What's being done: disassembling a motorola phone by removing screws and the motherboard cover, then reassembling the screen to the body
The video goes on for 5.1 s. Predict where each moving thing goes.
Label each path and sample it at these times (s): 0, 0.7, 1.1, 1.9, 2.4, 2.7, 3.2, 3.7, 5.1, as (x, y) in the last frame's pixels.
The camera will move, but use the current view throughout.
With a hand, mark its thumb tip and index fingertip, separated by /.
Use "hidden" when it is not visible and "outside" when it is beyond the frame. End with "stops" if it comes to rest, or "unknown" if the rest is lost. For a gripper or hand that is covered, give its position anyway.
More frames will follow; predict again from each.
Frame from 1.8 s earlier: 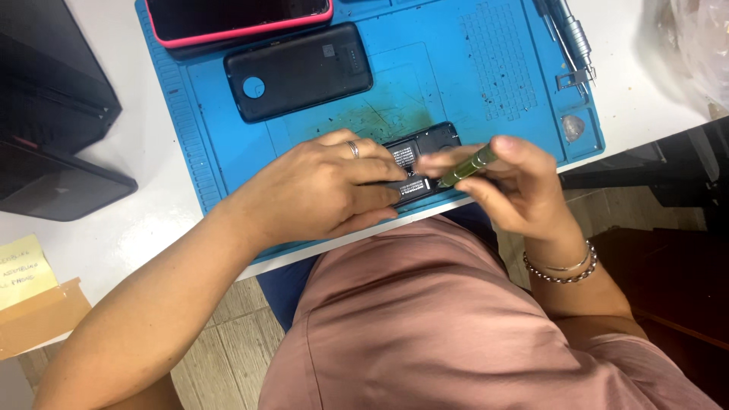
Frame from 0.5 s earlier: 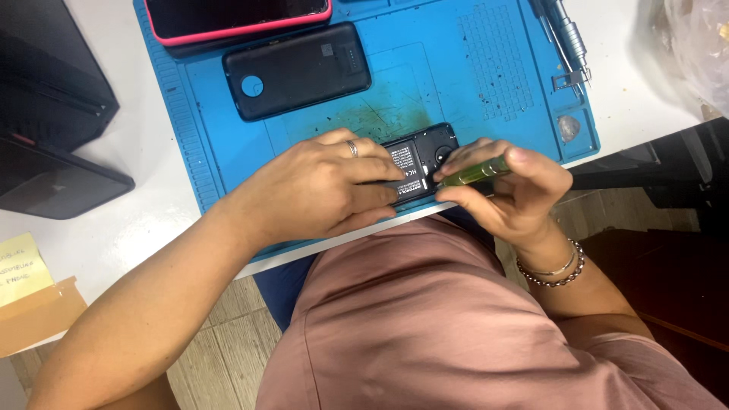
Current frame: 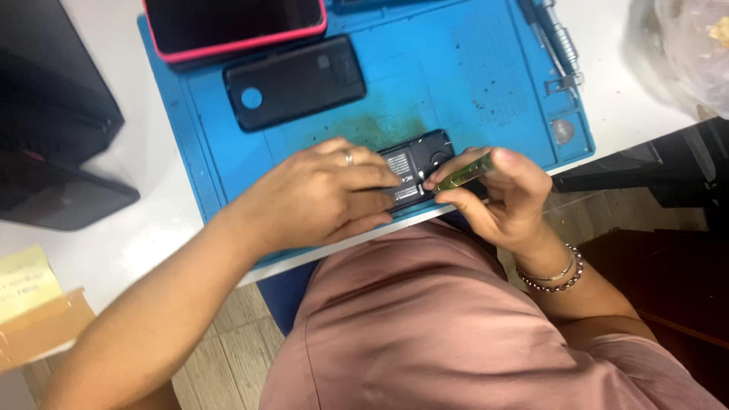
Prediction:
green screwdriver: (461, 175) (537, 59) (561, 81) stops
black Motorola phone: (408, 171) (425, 163) (480, 70) (533, 65) (493, 72) (451, 92) (416, 104) (432, 136) (426, 126)
black back cover with round camera hole: (295, 82) (295, 82) (295, 82) (377, 71) (419, 81) (399, 93) (400, 98) hidden hidden
left hand: (393, 221)/(391, 205) (412, 202)/(421, 118) (464, 155)/outside (362, 108)/(359, 96) (395, 125)/(388, 114) (395, 128)/outside (421, 173)/(410, 31) (428, 215)/(438, 68) (397, 130)/(412, 104)
right hand: (441, 194)/(503, 154) (515, 89)/(538, 83) (444, 218)/(502, 57) (468, 155)/(533, 41) (447, 173)/(498, 61) (420, 190)/(460, 73) (389, 187)/(424, 99) (402, 198)/(444, 113) (446, 132)/(448, 106)

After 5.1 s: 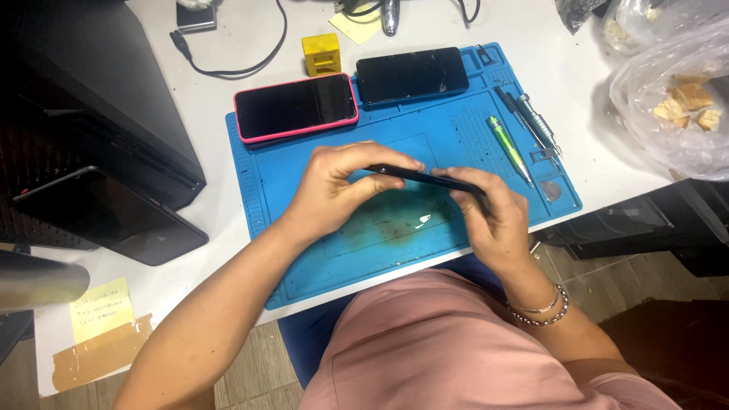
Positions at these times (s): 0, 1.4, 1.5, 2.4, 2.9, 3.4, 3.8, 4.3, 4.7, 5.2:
black Motorola phone: (431, 182) (421, 171) (429, 159) (411, 69) (422, 70) stops
phone in pink case: (296, 108) (296, 108) (296, 108) (300, 73) (287, 70) (304, 109) (293, 113) stops
large dark smartphone: hidden hidden hidden (327, 116) (312, 140) (423, 162) (409, 155) (402, 200) (399, 205) (392, 203)
black silicone phone case: hidden hidden hidden (329, 129) (313, 159) (421, 189) (393, 131) (402, 197) (400, 203) (390, 201)
left hand: (409, 183)/(418, 165) (422, 192)/(419, 186) (428, 198)/(415, 181) (320, 113)/(291, 39) (310, 106)/(286, 42) (326, 138)/(317, 81) (367, 153)/(386, 130) (399, 206)/(407, 187) (405, 214)/(399, 197) (405, 205)/(391, 197)
right hand: (448, 189)/(448, 170) (413, 204)/(452, 140) (423, 196)/(444, 119) (381, 111)/(357, 65) (350, 160)/(303, 107) (445, 206)/(427, 130) (394, 194)/(449, 122) (416, 239)/(418, 201) (409, 245)/(423, 213) (413, 235)/(424, 222)

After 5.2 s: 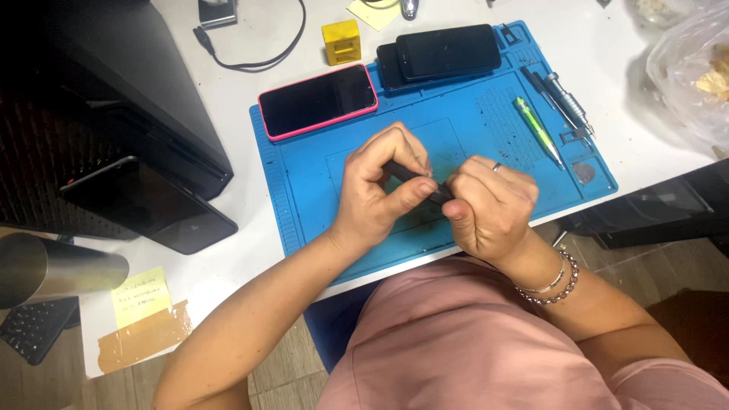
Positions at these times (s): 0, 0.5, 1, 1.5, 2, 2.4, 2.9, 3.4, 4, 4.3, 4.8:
large dark smartphone: (424, 186) (428, 159) (421, 168) (420, 163) (419, 173) (423, 173) (457, 174) (481, 165) (512, 127) stops
black silicone phone case: (421, 183) (428, 145) (423, 146) (418, 140) (417, 145) (412, 139) (433, 183) (424, 176) (375, 152) (349, 144) (335, 148)
left hand: (439, 186)/(422, 180) (415, 146)/(421, 112) (411, 138)/(415, 120) (421, 149)/(426, 125) (410, 144)/(422, 144) (405, 152)/(413, 97) (448, 189)/(485, 141) (463, 198)/(456, 131) (341, 134)/(343, 125) (391, 161)/(404, 153) (373, 159)/(377, 162)
right hand: (446, 216)/(454, 205) (446, 181)/(458, 156) (460, 167)/(463, 168) (442, 144)/(444, 126) (431, 157)/(434, 142) (456, 136)/(456, 132) (454, 172)/(484, 154) (506, 166)/(529, 148) (554, 101)/(566, 78) (551, 102)/(560, 81) (551, 102)/(557, 79)

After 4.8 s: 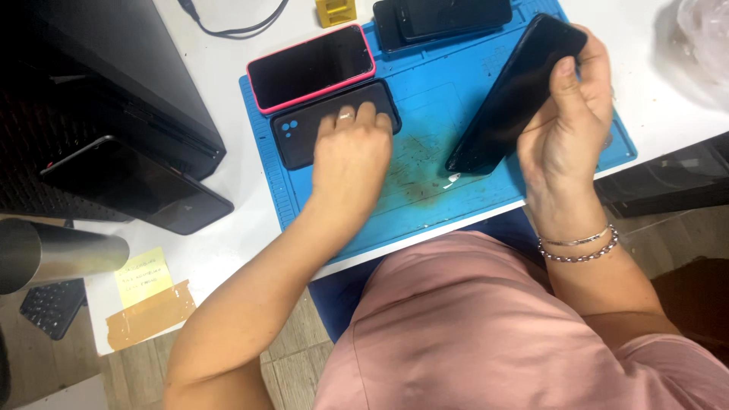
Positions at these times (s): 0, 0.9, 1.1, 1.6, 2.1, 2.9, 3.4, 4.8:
large dark smartphone: (515, 96) (497, 133) (438, 140) (404, 118) (410, 119) (425, 122) stops
small metal pry pick: (595, 140) (595, 140) (595, 140) (595, 140) (593, 136) (580, 98) (455, 124) (450, 122)
left hand: (369, 132)/(374, 135) (473, 208)/(476, 127) (443, 177)/(466, 128) (393, 122)/(431, 103) (417, 132)/(428, 96) (453, 158)/(425, 97) (454, 164)/(419, 97) (452, 168)/(420, 93)
right hand: (564, 60)/(573, 33) (535, 92)/(538, 59) (469, 102)/(467, 63) (647, 83)/(634, 75) (591, 146)/(604, 134) (575, 107)/(583, 76) (465, 121)/(472, 121) (460, 115)/(457, 135)

